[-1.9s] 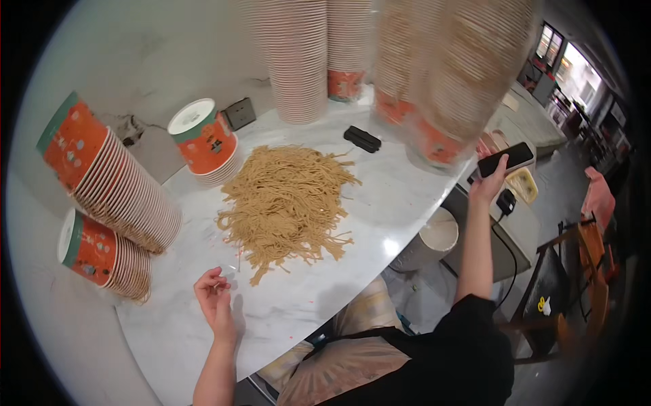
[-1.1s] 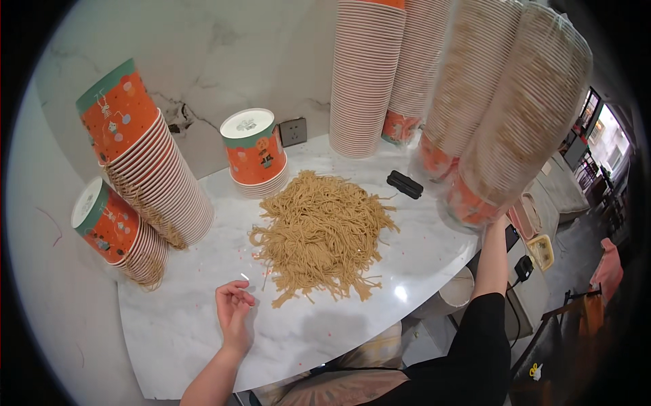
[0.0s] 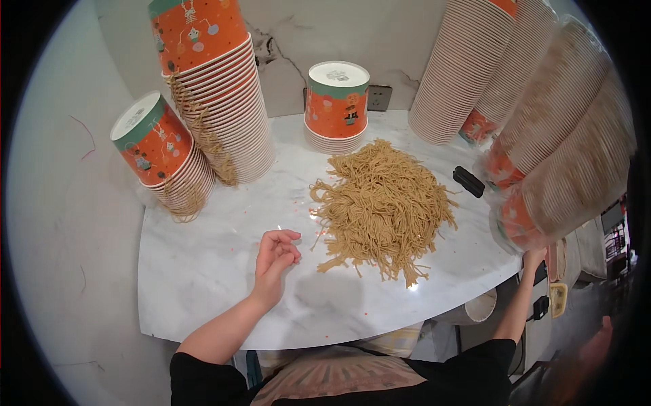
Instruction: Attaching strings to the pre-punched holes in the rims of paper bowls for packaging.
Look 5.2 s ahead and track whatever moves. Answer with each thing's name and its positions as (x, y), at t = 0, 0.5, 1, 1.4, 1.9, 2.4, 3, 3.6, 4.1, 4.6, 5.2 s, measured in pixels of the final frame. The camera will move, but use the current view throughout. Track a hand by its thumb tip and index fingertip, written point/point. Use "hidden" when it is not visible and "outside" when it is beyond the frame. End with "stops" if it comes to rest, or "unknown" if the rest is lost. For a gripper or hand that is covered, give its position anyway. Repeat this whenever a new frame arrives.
orange and green paper bowl: (337, 99) (337, 99) (337, 99) (337, 97) (347, 88) (303, 46) (190, 266) (245, 255) (284, 220) (296, 198) (298, 230)
piece of tan twine: hidden hidden hidden hidden hidden hidden (364, 211) (332, 206) (285, 198) (295, 188) (280, 190)
left hand: (290, 256)/(287, 241) (294, 254)/(292, 241) outside outside outside (210, 302)/(184, 266) (178, 312)/(162, 296) (211, 279)/(191, 247) (248, 212)/(259, 181) (283, 196)/(288, 178) (274, 192)/(277, 189)
right hand: (533, 239)/(538, 236) (542, 236)/(544, 234) (450, 188)/(448, 188) (348, 89)/(352, 76) (367, 68)/(372, 62) (367, 127)/(369, 124) (363, 223)/(357, 212) (460, 35)/(445, 47) (298, 199)/(296, 193) (296, 194)/(301, 193) (290, 194)/(288, 184)

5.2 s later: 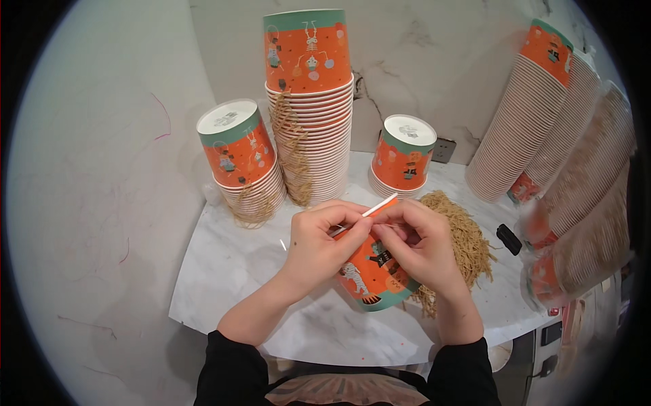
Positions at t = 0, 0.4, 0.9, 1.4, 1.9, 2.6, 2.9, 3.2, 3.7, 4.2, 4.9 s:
orange and green paper bowl: (372, 259) (375, 255) (379, 256) (383, 259) (379, 260) (365, 237) (377, 245) (369, 237) stops
piece of tan twine: (370, 223) (375, 226) (380, 222) (385, 219) (390, 215) (399, 213) (402, 201) (379, 219) (377, 222) (383, 220) (384, 220)
left hand: (364, 223)/(365, 221) (368, 224)/(374, 219) (351, 228)/(354, 221) (354, 227)/(362, 225) (349, 265)/(372, 208) (359, 291)/(386, 191) (369, 236)/(366, 199) (367, 231)/(368, 191) (367, 238)/(374, 192) (368, 226)/(378, 193) (373, 225)/(375, 193)
right hand: (379, 228)/(378, 219) (383, 230)/(381, 218) (374, 230)/(372, 220) (376, 234)/(374, 224) (397, 220)/(397, 211) (401, 218)/(403, 208) (412, 205)/(413, 197) (388, 223)/(388, 214) (385, 227)/(386, 218) (388, 225)/(389, 217) (392, 224)/(394, 217)

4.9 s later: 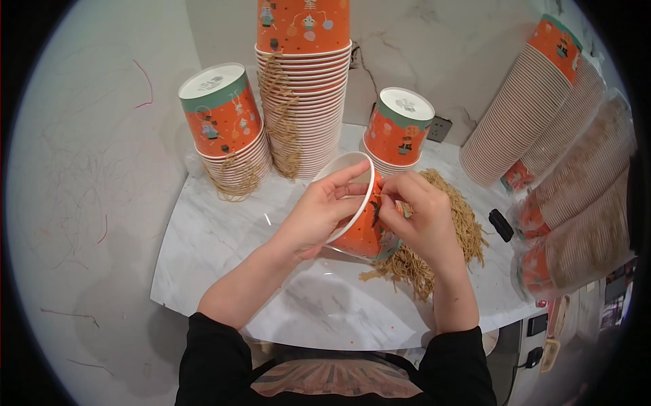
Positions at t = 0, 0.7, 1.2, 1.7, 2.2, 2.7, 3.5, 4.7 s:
orange and green paper bowl: (358, 213) (344, 216) (357, 245) (342, 290) (330, 301) (325, 303) (345, 302) (348, 308)
piece of tan twine: (379, 195) (371, 197) (371, 197) (347, 218) (334, 229) (324, 234) (332, 236) (334, 248)
left hand: (366, 200)/(369, 166) (362, 197)/(356, 171) (347, 191)/(360, 175) (340, 203)/(346, 180) (323, 217)/(339, 225) (319, 235)/(329, 242) (330, 245)/(334, 238) (331, 246)/(332, 240)
right hand: (387, 200)/(390, 193) (377, 203)/(382, 196) (382, 194)/(379, 194) (345, 216)/(342, 223) (334, 219)/(334, 224) (357, 239)/(357, 232) (339, 233)/(335, 226) (345, 244)/(350, 243)

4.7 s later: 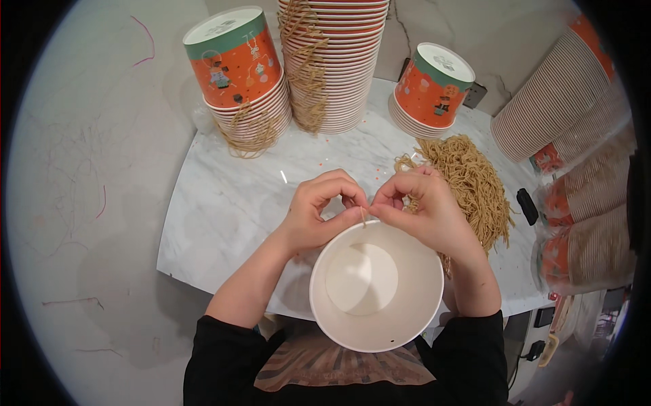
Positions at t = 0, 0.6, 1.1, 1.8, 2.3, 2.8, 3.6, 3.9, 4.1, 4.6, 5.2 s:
orange and green paper bowl: (375, 284) (371, 292) (364, 302) (370, 287) (374, 285) (375, 288) (372, 280) (373, 281) (373, 282) (373, 281) (369, 279)
piece of tan twine: (364, 214) (365, 225) (379, 223) (379, 213) (381, 214) (382, 215) (373, 207) (374, 212) (375, 212) (373, 208) (362, 203)
left hand: (360, 212)/(362, 205) (363, 221)/(357, 225) (373, 218)/(378, 236) (375, 218)/(380, 216) (371, 215)/(379, 211) (373, 211)/(383, 208) (366, 198)/(372, 198) (366, 200)/(371, 201) (367, 202)/(368, 204) (365, 201)/(362, 197) (357, 183)/(362, 168)
right hand: (377, 212)/(382, 210) (376, 228)/(382, 224) (383, 236)/(388, 234) (392, 218)/(390, 210) (392, 215)/(399, 213) (390, 217)/(397, 213) (383, 218)/(394, 214) (389, 219)/(399, 214) (388, 221)/(395, 215) (385, 217)/(388, 210) (362, 198)/(357, 205)

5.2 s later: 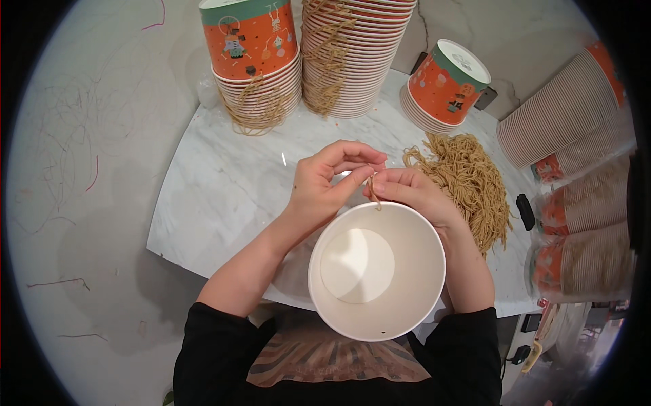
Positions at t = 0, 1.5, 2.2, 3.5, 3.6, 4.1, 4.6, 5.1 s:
orange and green paper bowl: (375, 270) (363, 269) (355, 260) (398, 261) (398, 261) (398, 261) (376, 233) (366, 217)
piece of tan twine: (373, 191) (367, 184) (395, 157) (445, 215) (444, 204) (451, 231) (392, 247) (381, 240)
left hand: (370, 170)/(376, 155) (357, 164)/(354, 143) (339, 171)/(348, 158) (429, 215)/(429, 204) (432, 211)/(425, 206) (415, 267)/(410, 249) (356, 268)/(360, 227) (367, 265)/(363, 219)
right hand: (373, 186)/(366, 193) (374, 168)/(359, 192) (531, 133)/(527, 134) (445, 226)/(448, 216) (449, 224)/(453, 211) (463, 238)/(468, 233) (411, 252)/(413, 249) (396, 256)/(400, 246)

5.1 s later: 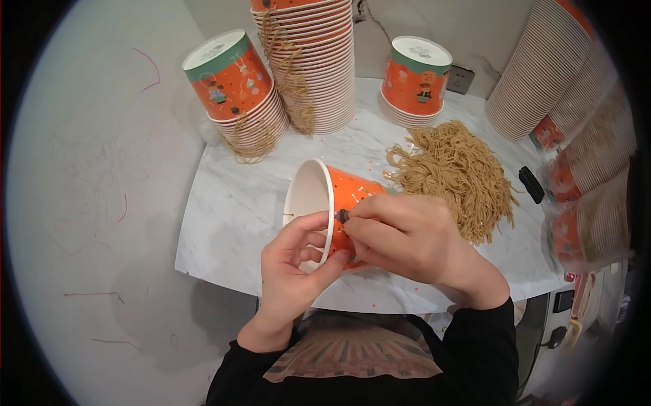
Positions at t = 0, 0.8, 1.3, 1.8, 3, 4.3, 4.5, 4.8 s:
orange and green paper bowl: (334, 211) (334, 231) (371, 291) (391, 274) (403, 248) (397, 236) stops
piece of tan twine: (344, 227) (341, 227) (366, 227) (360, 213) (378, 178) (378, 166) (381, 166) (380, 171)
left hand: (345, 254)/(333, 214) (332, 242)/(328, 236) (349, 240)/(350, 230) (356, 212)/(356, 207) (365, 172)/(368, 161) (377, 170)/(384, 166) (377, 166)/(382, 163) (375, 160)/(377, 163)
right hand: (364, 241)/(358, 230) (372, 243)/(364, 224) (382, 228)/(377, 218) (375, 224)/(377, 216) (401, 179)/(402, 178) (396, 175)/(391, 168) (396, 174)/(393, 165) (385, 179)/(391, 166)

